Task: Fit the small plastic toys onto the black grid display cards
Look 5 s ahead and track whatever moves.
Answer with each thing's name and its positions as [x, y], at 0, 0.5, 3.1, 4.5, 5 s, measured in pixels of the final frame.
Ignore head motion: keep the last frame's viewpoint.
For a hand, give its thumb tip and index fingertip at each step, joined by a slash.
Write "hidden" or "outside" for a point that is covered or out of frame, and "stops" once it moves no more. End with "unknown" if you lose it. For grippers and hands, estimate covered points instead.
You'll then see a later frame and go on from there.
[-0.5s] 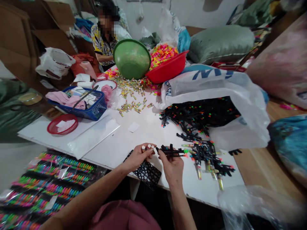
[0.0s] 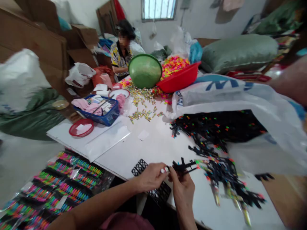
black toy gun: [184, 167] [204, 141] hidden hidden hidden
bunch of small yellow tubes: [164, 170] [131, 115] [153, 164] [154, 152] hidden
left hand: [166, 173]/[168, 174] [134, 117]/[134, 118] [166, 170]/[165, 164] [166, 160]/[165, 161] unknown
right hand: [169, 167]/[170, 168] [200, 144]/[201, 142] [174, 179]/[176, 173] unknown

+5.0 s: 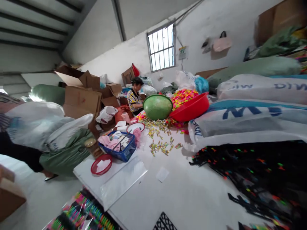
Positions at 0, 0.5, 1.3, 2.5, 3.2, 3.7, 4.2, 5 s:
black toy gun: hidden [231, 225] outside hidden hidden hidden hidden hidden
black toy gun: hidden hidden hidden hidden [200, 201] [200, 220] [225, 213] [235, 225]
bunch of small yellow tubes: hidden hidden [194, 214] [161, 140] [165, 156] [172, 177] [179, 197] [200, 225]

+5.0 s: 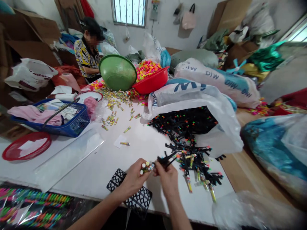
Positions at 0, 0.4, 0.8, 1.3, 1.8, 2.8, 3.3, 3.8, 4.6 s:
black toy gun: hidden [158, 122] [146, 144] [144, 141] [155, 159] hidden hidden hidden hidden
black toy gun: hidden hidden hidden hidden hidden hidden hidden [143, 149] [157, 158]
bunch of small yellow tubes: [146, 167] [133, 156] [132, 153] [129, 155] hidden hidden hidden [127, 139] [140, 169]
left hand: [148, 167]/[147, 167] [142, 154]/[139, 155] [138, 151]/[136, 152] [135, 156]/[134, 153] unknown
right hand: [162, 160]/[161, 162] [162, 130]/[159, 128] [156, 150]/[154, 147] [144, 152]/[146, 152] [141, 161]/[143, 159] unknown

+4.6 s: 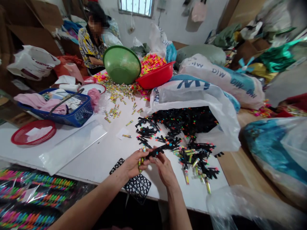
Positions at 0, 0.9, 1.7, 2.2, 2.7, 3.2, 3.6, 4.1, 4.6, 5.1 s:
black toy gun: [157, 151] [168, 159] hidden hidden hidden hidden hidden hidden hidden hidden
black toy gun: [143, 141] [143, 141] [143, 141] [156, 145] [164, 154] hidden hidden hidden hidden hidden
black toy gun: hidden hidden hidden hidden [147, 133] [147, 133] [144, 131] [143, 144] [159, 150] [136, 164]
bunch of small yellow tubes: [141, 160] [148, 157] [128, 146] [134, 150] [141, 156] hidden hidden hidden hidden hidden
bunch of small yellow tubes: hidden hidden hidden hidden hidden hidden [130, 121] [133, 126] [136, 127] [144, 133]
left hand: [149, 153]/[151, 151] [152, 158]/[154, 156] [136, 146]/[134, 144] [138, 149]/[140, 148] [145, 155]/[146, 152] [136, 145]/[137, 137] [131, 125]/[131, 123] [132, 126]/[132, 125] [134, 129]/[136, 128] [145, 135]/[146, 134]
right hand: [157, 157]/[155, 149] [155, 160]/[155, 158] [172, 150]/[172, 148] [147, 150]/[148, 149] [151, 154]/[150, 156] [184, 148]/[182, 146] [143, 135]/[140, 132] [143, 147]/[147, 142] [152, 151]/[153, 150] [134, 167]/[134, 163]

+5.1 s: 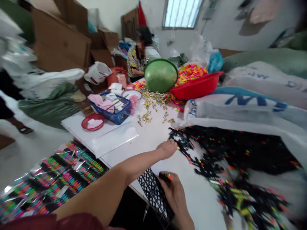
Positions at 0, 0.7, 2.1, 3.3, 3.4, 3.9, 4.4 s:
black toy gun: [166, 178] [196, 173] hidden hidden hidden hidden hidden
black toy gun: hidden hidden hidden [208, 189] [213, 193] [204, 195] hidden
bunch of small yellow tubes: [176, 146] [168, 160] [159, 149] [187, 175] [182, 173] [184, 180] [165, 159]
left hand: [176, 148]/[177, 148] [173, 162]/[174, 161] [160, 149]/[158, 150] [195, 184]/[190, 179] [190, 179]/[188, 177] [186, 184]/[191, 179] [175, 165]/[170, 149]
right hand: [162, 179]/[162, 176] [180, 166]/[178, 164] [237, 181]/[231, 174] [198, 186]/[193, 185] [200, 186]/[195, 184] [191, 186]/[189, 186] [259, 197]/[267, 203]

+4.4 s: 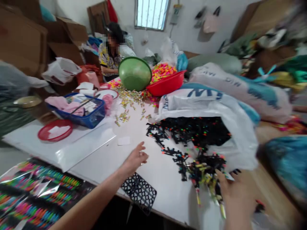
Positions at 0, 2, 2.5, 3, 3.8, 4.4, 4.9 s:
black toy gun: hidden [165, 172] [181, 190] [205, 200] [203, 207] [186, 161] hidden
bunch of small yellow tubes: [141, 153] [153, 163] hidden hidden [174, 183] hidden hidden
left hand: [151, 156]/[146, 144] [162, 173]/[156, 167] unknown
right hand: [212, 165]/[217, 168] [168, 181]/[176, 168] [175, 193]/[179, 191] [191, 194]/[194, 187] [184, 195]/[179, 191] [177, 164]/[175, 165] outside

